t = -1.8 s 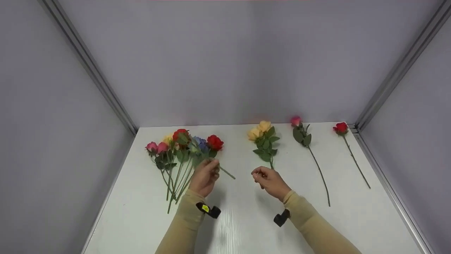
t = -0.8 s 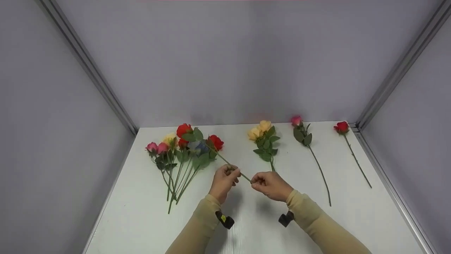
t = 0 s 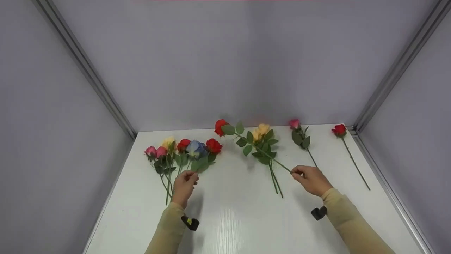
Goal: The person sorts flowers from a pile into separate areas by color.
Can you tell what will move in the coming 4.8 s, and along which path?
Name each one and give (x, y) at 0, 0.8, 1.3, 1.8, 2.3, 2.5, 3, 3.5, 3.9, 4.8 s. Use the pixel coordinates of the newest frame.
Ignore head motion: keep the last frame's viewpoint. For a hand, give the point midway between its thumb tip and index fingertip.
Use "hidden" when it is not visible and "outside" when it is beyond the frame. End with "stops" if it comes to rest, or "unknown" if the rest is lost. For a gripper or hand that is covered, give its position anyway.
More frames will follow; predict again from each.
red rose with leafy stem: (254, 146) (326, 131) (348, 151) (348, 154) stops
blue flower with thin stem: (188, 167) (188, 167) (188, 167) (188, 167) (188, 167) (186, 169) (179, 168) (179, 163) (190, 145) (238, 158)
left hand: (196, 173) (156, 190) (158, 191) (166, 192) (175, 196) (173, 196) (167, 193) (163, 176) (180, 166) (237, 178)
right hand: (290, 175) (352, 170) (370, 188) (368, 192) (366, 190) (366, 190) (367, 188) (354, 174) (312, 165) (234, 172)

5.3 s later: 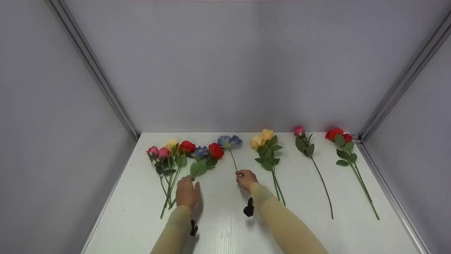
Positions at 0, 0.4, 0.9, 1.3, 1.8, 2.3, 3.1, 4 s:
red rose with leafy stem: (197, 174) (195, 175) (190, 173) (186, 173) (189, 174) (195, 173) (211, 167) (214, 173)
left hand: (196, 182) (180, 193) (176, 195) (175, 195) (180, 193) (193, 192) (219, 182) (222, 187)
right hand: (235, 175) (227, 185) (227, 189) (227, 188) (227, 188) (227, 191) (219, 194) (243, 201)

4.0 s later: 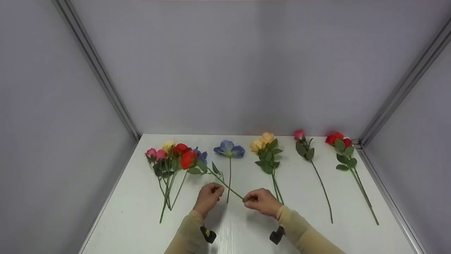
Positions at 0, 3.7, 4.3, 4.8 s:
red rose with leafy stem: (214, 175) (351, 174) stops
yellow rose with leafy stem: (169, 170) (163, 170) (163, 162) (159, 163)
left hand: (222, 189) (158, 194) (156, 188) (163, 180)
right hand: (243, 204) (370, 208) (376, 202) (365, 195)

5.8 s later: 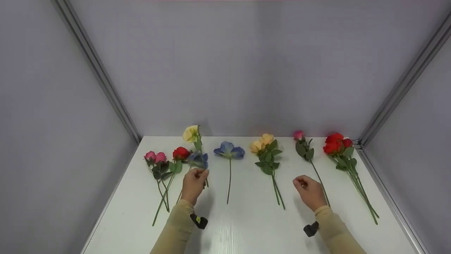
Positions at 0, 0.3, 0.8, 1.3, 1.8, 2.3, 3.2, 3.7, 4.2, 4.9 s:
yellow rose with leafy stem: (201, 152) (213, 155) (226, 157) (227, 157) (224, 165) (245, 155) (273, 152) (272, 159) stops
left hand: (206, 171) (220, 172) (238, 178) (245, 185) (245, 186) (233, 188) (163, 190) (162, 196) stops
right hand: (292, 181) (264, 185) (244, 191) (245, 195) (252, 194) (269, 183) (282, 179) (276, 184) stops

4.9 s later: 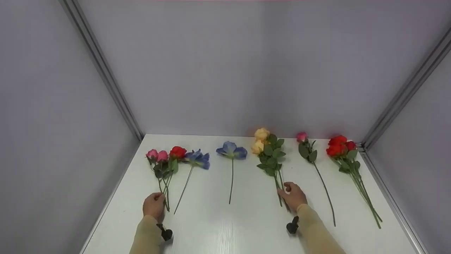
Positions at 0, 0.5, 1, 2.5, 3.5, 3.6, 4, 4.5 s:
red rose with leafy stem: (168, 180) (168, 179) (165, 180) (183, 175) (212, 176) (210, 177) (215, 179) (243, 171)
left hand: (161, 195) (161, 195) (159, 196) (189, 180) (229, 183) (230, 184) (233, 186) (213, 191)
right hand: (280, 187) (281, 186) (283, 187) (270, 183) (245, 195) (246, 195) (250, 197) (277, 187)

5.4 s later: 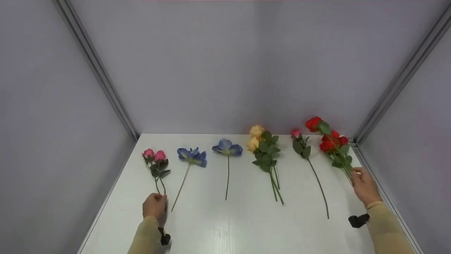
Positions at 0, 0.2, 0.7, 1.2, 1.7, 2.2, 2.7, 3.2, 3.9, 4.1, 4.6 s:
red rose with leafy stem: (336, 147) (349, 150) (350, 163) (350, 167) stops
pink rose with dark leaves: (156, 179) (156, 179) (156, 179) (156, 179) (156, 178) (156, 178) (155, 177) (152, 176) (146, 173) (151, 172) (178, 156)
left hand: (162, 197) (163, 198) (163, 200) (163, 200) (162, 200) (159, 201) (157, 201) (154, 198) (151, 187) (156, 182) (183, 172)
right hand: (352, 169) (364, 176) (367, 194) (365, 202) (364, 202) (364, 201) (367, 197) (362, 193) (353, 189) (346, 185) (314, 177)

